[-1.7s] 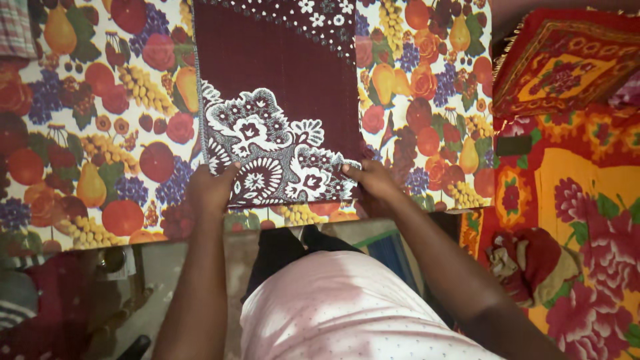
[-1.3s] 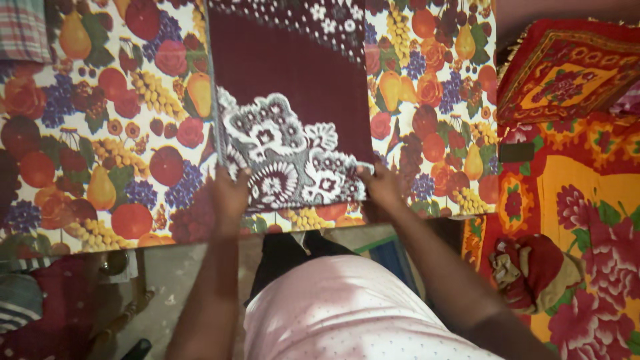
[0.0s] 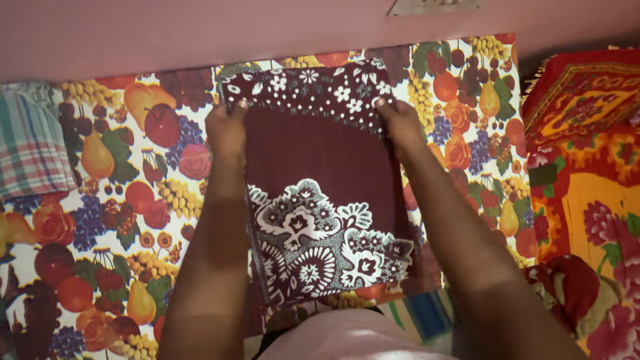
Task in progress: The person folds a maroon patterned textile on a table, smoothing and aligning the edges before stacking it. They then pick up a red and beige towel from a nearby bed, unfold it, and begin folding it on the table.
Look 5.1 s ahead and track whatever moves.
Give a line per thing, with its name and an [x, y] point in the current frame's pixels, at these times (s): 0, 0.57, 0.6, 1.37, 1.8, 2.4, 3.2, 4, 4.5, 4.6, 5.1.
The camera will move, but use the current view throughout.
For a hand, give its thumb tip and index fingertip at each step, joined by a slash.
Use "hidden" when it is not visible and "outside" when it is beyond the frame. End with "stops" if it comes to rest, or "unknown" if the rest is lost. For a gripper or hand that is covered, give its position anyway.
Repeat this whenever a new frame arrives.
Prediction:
maroon textile with white floral pattern: [318, 176] [317, 169] [317, 169] [304, 163] stops
left hand: [244, 103]/[242, 107] [241, 80]/[237, 85] [240, 79]/[239, 86] [298, 106]/[283, 76] [303, 115]/[287, 79] [300, 116]/[285, 79] [299, 109]/[284, 74] [292, 110]/[281, 75] [298, 107]/[298, 73] [297, 108]/[293, 72] [265, 99]/[230, 65]
right hand: [380, 100]/[376, 105] [377, 76]/[372, 85] [378, 74]/[372, 82] [318, 104]/[336, 65] [309, 103]/[325, 62] [316, 101]/[344, 61] [300, 108]/[324, 65] [299, 106]/[317, 64] [300, 105]/[310, 65] stops

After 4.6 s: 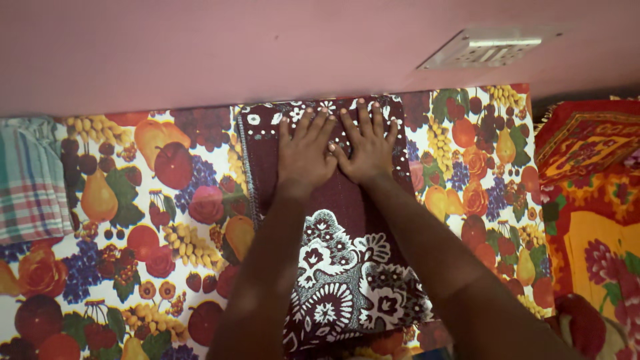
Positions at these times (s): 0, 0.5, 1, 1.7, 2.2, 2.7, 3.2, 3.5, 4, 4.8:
left hand: [331, 152]/[330, 116] [301, 143]/[265, 108] [348, 159]/[329, 121] [311, 144]/[265, 114] [300, 130]/[253, 96] [337, 146]/[326, 116] [341, 148]/[324, 116] [343, 158]/[326, 117] stops
right hand: [333, 146]/[345, 109] [329, 147]/[345, 110] [328, 147]/[343, 107] [329, 145]/[345, 106] [328, 143]/[344, 105] [332, 143]/[343, 104] [332, 139]/[364, 97] [335, 129]/[381, 91] [336, 158]/[368, 122] [348, 195]/[386, 155]

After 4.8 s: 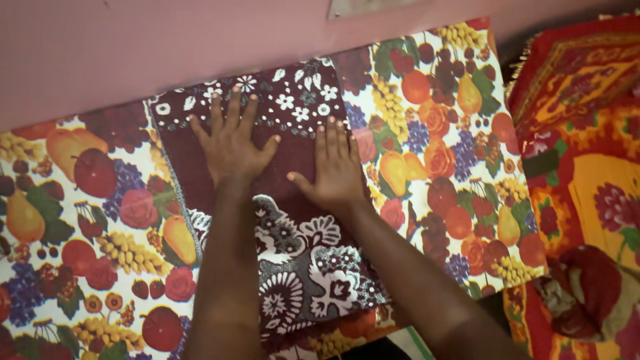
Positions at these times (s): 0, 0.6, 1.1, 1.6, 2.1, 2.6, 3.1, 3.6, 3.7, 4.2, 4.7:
left hand: [277, 139]/[251, 95] [307, 235]/[281, 206] [326, 296]/[292, 266] [328, 290]/[298, 265] [330, 302]/[297, 277] [326, 314]/[299, 286] [358, 289]/[332, 259] [333, 309]/[306, 280] [324, 316]/[288, 287] [346, 312]/[312, 280] [318, 301]/[287, 272]
right hand: [289, 176]/[325, 127] [300, 213]/[327, 170] [346, 275]/[368, 228] [322, 291]/[328, 245] [350, 289]/[360, 248] [344, 300]/[345, 259] [336, 279]/[345, 244] [339, 286]/[347, 252] [337, 286]/[346, 253] [336, 281]/[343, 249] [335, 288]/[344, 255]

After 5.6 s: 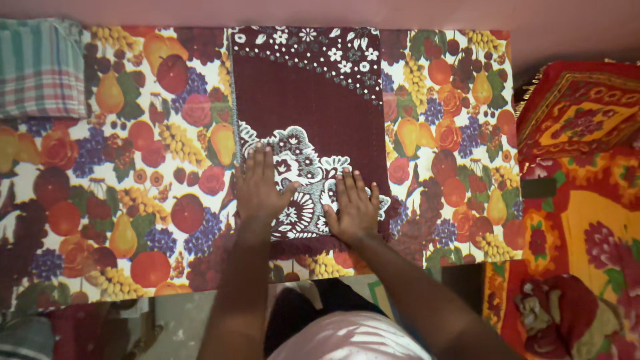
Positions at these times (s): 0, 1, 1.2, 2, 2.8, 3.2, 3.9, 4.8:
left hand: [298, 182]/[265, 147] [277, 146]/[247, 116] [273, 144]/[250, 115] [290, 120]/[275, 83] [308, 140]/[301, 108] [292, 81]/[274, 45] [286, 82]/[261, 45] [287, 119]/[270, 89]
right hand: [328, 205]/[342, 176] [277, 179]/[298, 147] [268, 171]/[296, 138] [268, 161]/[297, 131] [265, 160]/[289, 134] [265, 155]/[292, 125] [263, 150]/[291, 122] [282, 141]/[298, 99]

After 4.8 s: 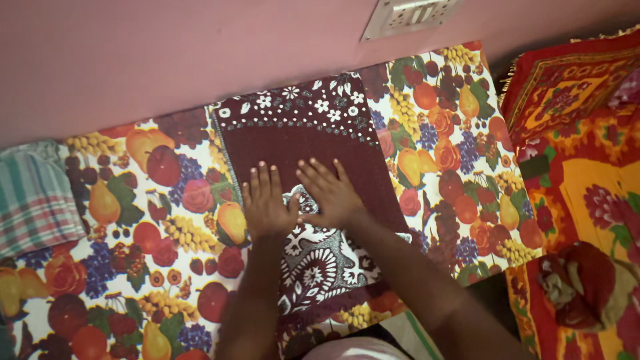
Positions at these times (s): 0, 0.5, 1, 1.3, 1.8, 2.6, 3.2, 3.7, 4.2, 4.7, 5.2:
left hand: [296, 194]/[271, 168] [302, 195]/[288, 169] [304, 196]/[292, 169] [301, 197]/[290, 168] [302, 196]/[288, 167] [300, 194]/[288, 166] [312, 214]/[291, 191] [386, 287]/[364, 253] [363, 295]/[343, 265] [332, 312]/[301, 285] [307, 293]/[278, 266]
right hand: [298, 219]/[302, 170] [312, 150]/[321, 106] [313, 128]/[344, 94] [307, 227]/[313, 177] [331, 147]/[355, 108] [341, 181]/[362, 142] [360, 251]/[373, 207] [386, 276]/[392, 234] [363, 309]/[361, 264] [367, 292]/[370, 251] [368, 263]/[385, 225]

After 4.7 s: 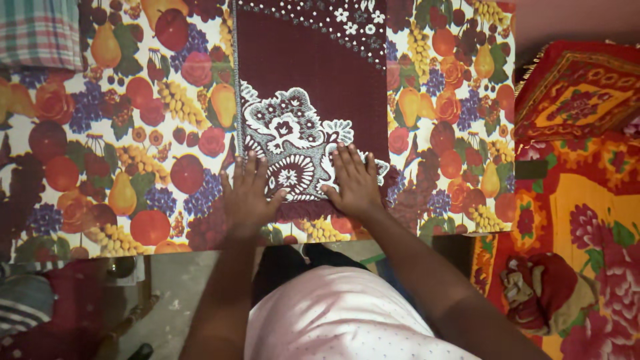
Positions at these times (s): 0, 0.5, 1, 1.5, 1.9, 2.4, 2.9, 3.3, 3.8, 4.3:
maroon textile with white floral pattern: [312, 93] [312, 93] [312, 94] [302, 103] [297, 103] [304, 72] [299, 75] [284, 95] [297, 121] [301, 157]
left hand: [286, 192]/[265, 159] [270, 173]/[250, 141] [269, 116]/[235, 98] [260, 98]/[239, 112] [252, 98]/[232, 102] [238, 57]/[232, 34] [227, 78]/[211, 44] [209, 126]/[165, 68] [218, 155]/[210, 97] [201, 158]/[199, 117]
right hand: [323, 187]/[338, 152] [334, 166]/[359, 137] [360, 112]/[385, 95] [364, 91]/[384, 98] [358, 85]/[356, 91] [391, 55]/[390, 51] [390, 87]/[432, 46] [362, 141]/[407, 61] [367, 152]/[382, 96] [390, 176]/[406, 136]

